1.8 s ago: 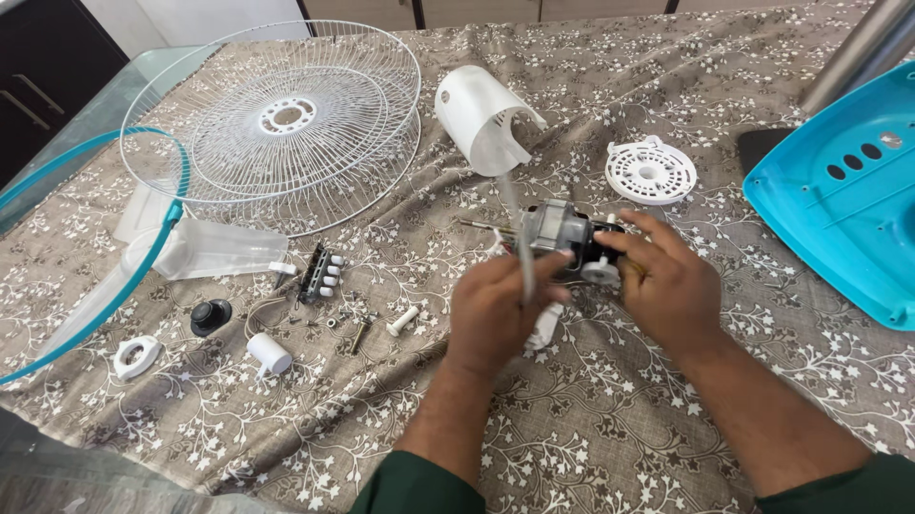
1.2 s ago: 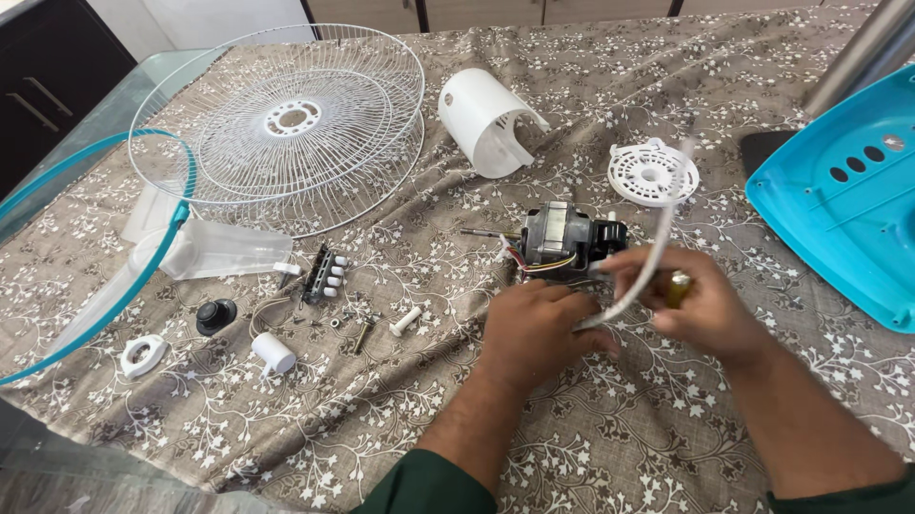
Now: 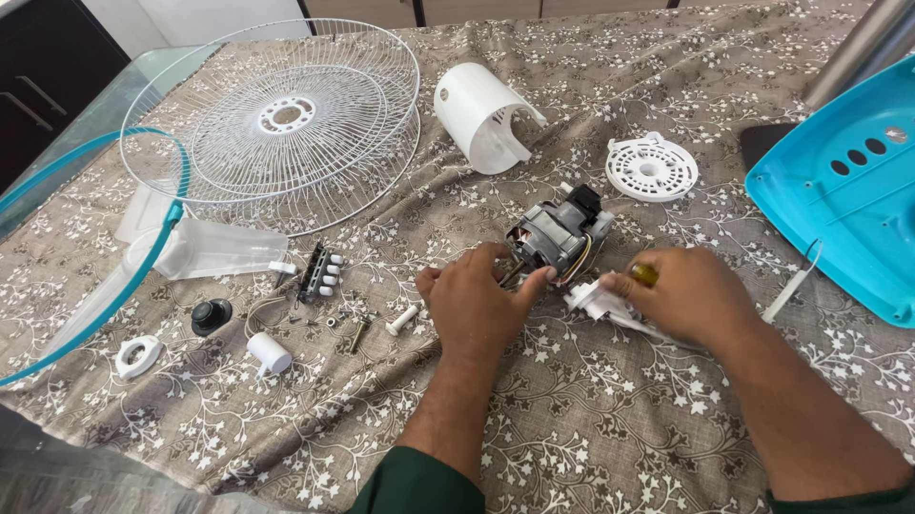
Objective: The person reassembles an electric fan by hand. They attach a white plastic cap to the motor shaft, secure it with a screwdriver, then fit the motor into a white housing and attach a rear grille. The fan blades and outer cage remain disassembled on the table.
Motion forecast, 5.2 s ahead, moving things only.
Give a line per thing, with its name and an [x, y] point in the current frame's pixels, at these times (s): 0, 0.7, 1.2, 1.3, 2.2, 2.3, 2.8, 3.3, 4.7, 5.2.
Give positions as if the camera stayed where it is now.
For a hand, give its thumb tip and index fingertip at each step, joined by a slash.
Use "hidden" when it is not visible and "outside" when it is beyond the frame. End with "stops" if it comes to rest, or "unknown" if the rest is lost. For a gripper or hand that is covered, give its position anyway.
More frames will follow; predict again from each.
grey metal fan motor: [555, 234] [552, 232] [539, 218] [542, 219] [543, 235] [547, 237] [538, 242] [541, 239] [533, 239] [530, 239]
white plastic bracket with cord: [598, 300] [603, 293] [611, 266] [612, 265] [612, 252] [612, 249] [609, 250] [617, 246] [609, 232] [609, 230]
yellow-handled screwdriver: [643, 274] [637, 277] [650, 260] [651, 258] [649, 253] [650, 254] [651, 252] [660, 247] [656, 240] [657, 240]
left hand: [555, 274]/[508, 258] [547, 271]/[513, 287] [541, 260]/[514, 287] [543, 261]/[512, 288] [585, 304]/[535, 322] [589, 312]/[539, 320] [480, 234]/[485, 253] [525, 195]/[523, 186] [500, 197]/[493, 208] [501, 200]/[496, 205]
right hand: [601, 284]/[639, 287] [599, 330]/[628, 273] [604, 291]/[614, 256] [599, 291]/[611, 255] [619, 270]/[629, 233] [622, 261]/[633, 228] [622, 260]/[636, 232] [627, 272]/[630, 229] [620, 255]/[628, 217] [619, 254]/[626, 213]

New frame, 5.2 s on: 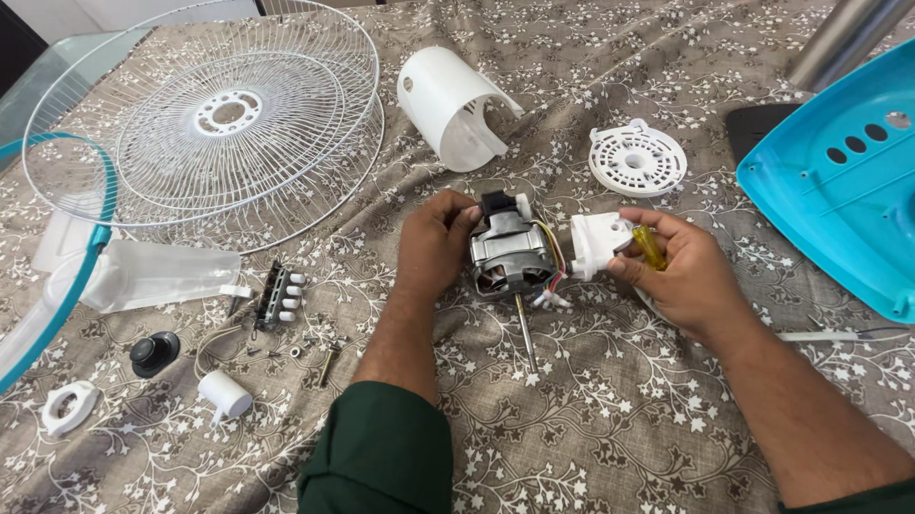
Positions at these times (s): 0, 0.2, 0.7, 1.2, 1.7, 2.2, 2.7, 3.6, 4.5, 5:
white plastic bracket with cord: [599, 243] [597, 244] [594, 247] [590, 265] [592, 286] [587, 313] [576, 290] [569, 286] [563, 295] [569, 278]
yellow-handled screwdriver: [649, 247] [649, 248] [641, 258] [628, 270] [615, 281] [604, 292] [614, 282] [602, 288] [598, 291] [608, 283]
left hand: [478, 209]/[473, 214] [474, 218]/[467, 212] [482, 221]/[471, 211] [527, 299]/[533, 284] [532, 315]/[525, 294] [532, 340]/[542, 302] [536, 318]/[523, 323] [532, 283]/[533, 297] [526, 294]/[523, 296] [517, 290]/[510, 287]
right hand: [609, 264]/[614, 217] [605, 272]/[614, 219] [595, 275]/[612, 233] [587, 301]/[614, 248] [584, 338]/[603, 264] [576, 367]/[579, 272] [561, 331]/[591, 264] [563, 321]/[591, 273] [559, 334]/[586, 278] [572, 298]/[592, 267]

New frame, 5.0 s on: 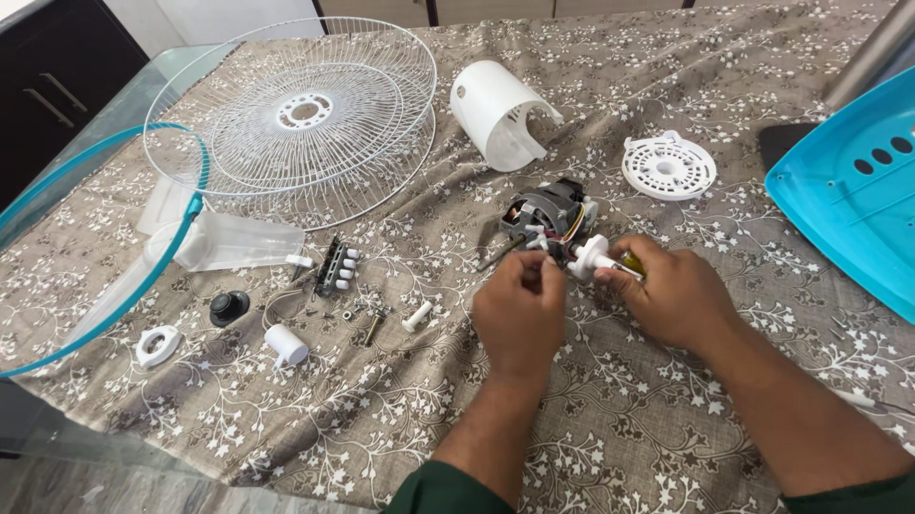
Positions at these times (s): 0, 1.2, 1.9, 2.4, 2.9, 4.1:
grey metal fan motor: [548, 216] [549, 224] [540, 235] [545, 233] [539, 235] [536, 235]
white plastic bracket with cord: [595, 258] [617, 251] [620, 240] [620, 240] [624, 246] [614, 249]
yellow-handled screwdriver: [631, 264] [651, 251] [661, 244] [668, 240] [669, 243] [659, 247]
left hand: [545, 261]/[539, 260] [523, 186]/[530, 176] [511, 181]/[504, 207] [514, 188]/[510, 205] [501, 183]/[505, 208] [515, 191]/[508, 203]
right hand: [596, 275]/[617, 251] [633, 271]/[626, 229] [637, 249]/[642, 220] [636, 235]/[660, 212] [617, 267]/[632, 230] [624, 263]/[631, 232]

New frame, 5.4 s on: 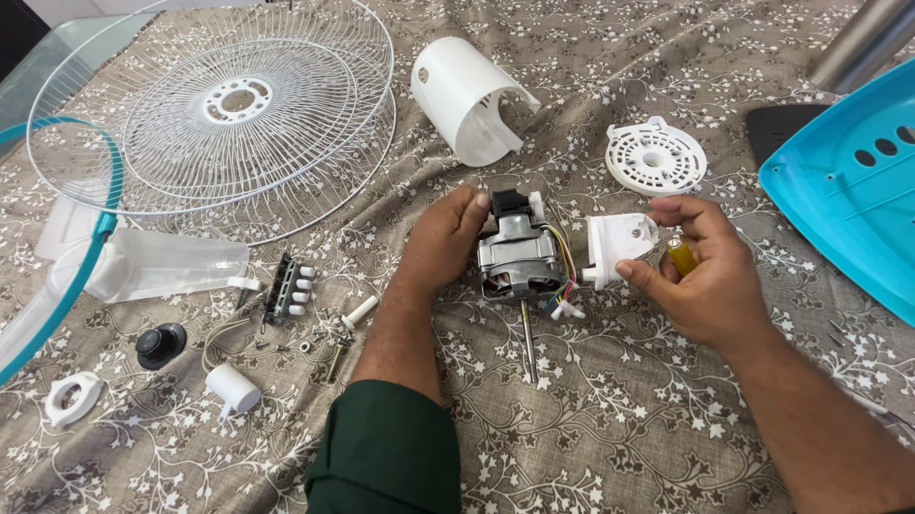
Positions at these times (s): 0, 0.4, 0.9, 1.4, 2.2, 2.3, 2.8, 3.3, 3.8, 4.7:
grey metal fan motor: [519, 254] [519, 255] [524, 248] [524, 251] [536, 259] [541, 264] [533, 258] stops
white plastic bracket with cord: [619, 246] [621, 245] [622, 244] [626, 261] [625, 278] [628, 289] [624, 293] [624, 293] [624, 293] [618, 266]
yellow-handled screwdriver: [681, 257] [684, 261] [668, 268] [667, 288] [649, 290] [656, 291] [522, 405] [254, 462] [187, 404] [187, 404]
left hand: [484, 192]/[483, 206] [485, 193]/[484, 210] [472, 178]/[476, 217] [609, 343]/[543, 329] [596, 351]/[579, 349] [606, 369]/[577, 358] [545, 447]/[534, 371] [212, 437]/[236, 428] [167, 420]/[124, 405] [514, 297]/[455, 259]
right hand: [625, 265]/[654, 210] [628, 267]/[664, 215] [628, 268]/[650, 223] [614, 316]/[653, 237] [614, 336]/[640, 254] [622, 337]/[641, 243] [530, 424]/[524, 358] outside/[373, 400] outside/[349, 412] [619, 257]/[657, 225]

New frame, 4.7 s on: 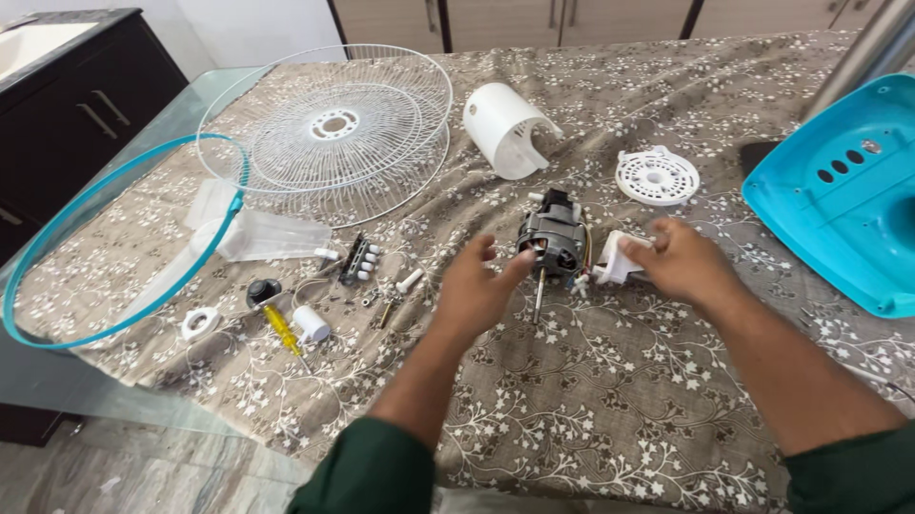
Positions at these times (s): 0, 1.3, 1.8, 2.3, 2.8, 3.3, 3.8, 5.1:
grey metal fan motor: [553, 237] [551, 260] [605, 250] [601, 233] [591, 244] [576, 310] [590, 254] [662, 194]
white plastic bracket with cord: [620, 257] [630, 286] [652, 314] [650, 300] [649, 308] [662, 353] [640, 320] [690, 275]
white cylindrical motor housing: [508, 130] [508, 130] [508, 130] [508, 125] [514, 151] [525, 197] [487, 216] [497, 190]
left hand: [531, 256]/[489, 237] [543, 256]/[538, 254] [587, 173]/[575, 229] [521, 145]/[496, 102] [490, 191]/[470, 167] [484, 225]/[474, 186] [467, 257]/[443, 218] [501, 238]/[455, 157]
right hand: [617, 243]/[651, 223] [641, 253]/[610, 265] [658, 257]/[603, 271] [639, 259]/[605, 252] [636, 270]/[597, 255] [645, 328]/[579, 293] [626, 289]/[602, 252] [713, 215]/[651, 204]

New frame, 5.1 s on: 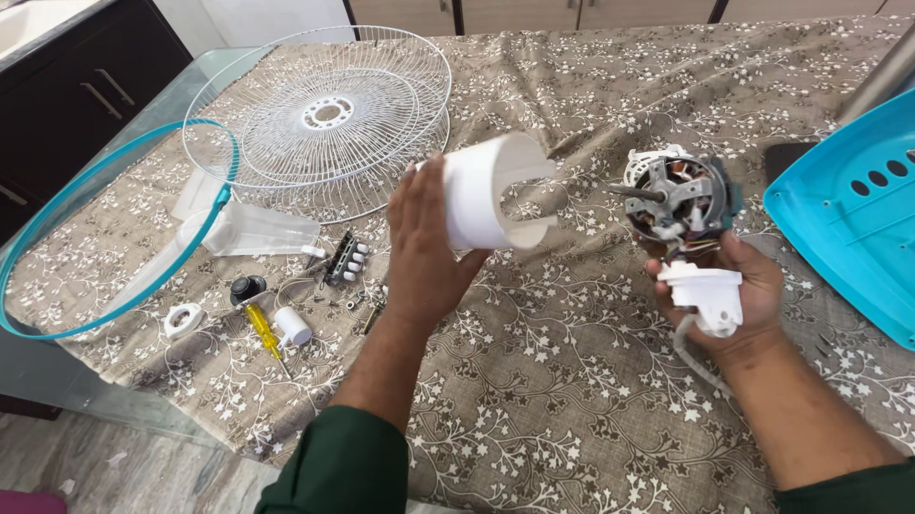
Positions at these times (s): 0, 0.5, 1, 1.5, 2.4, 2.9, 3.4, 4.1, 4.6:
grey metal fan motor: [678, 203] [618, 299] [594, 298] [568, 305] [576, 304] [585, 294] [582, 297] hidden hidden
white plastic bracket with cord: [705, 296] [692, 365] [673, 365] [643, 363] [651, 253] [674, 246] [672, 238] [684, 233] [691, 230]
white cylindrical motor housing: [495, 191] [547, 198] [563, 220] [550, 225] [533, 211] [552, 217] [568, 232] [607, 238] [606, 256]
left hand: [494, 247]/[442, 159] [533, 235]/[527, 192] [498, 227]/[502, 195] [539, 245]/[487, 225] [512, 247]/[527, 235] [552, 258]/[521, 223] [557, 255]/[551, 247] [616, 304]/[537, 233] [632, 314]/[519, 227]
right hand: [735, 232]/[665, 214] [684, 292]/[609, 294] [649, 301]/[602, 292] [639, 328]/[594, 279] [660, 245]/[635, 243] [687, 235]/[654, 230] [670, 236]/[650, 226] [675, 242]/[639, 241] [706, 229]/[661, 219]

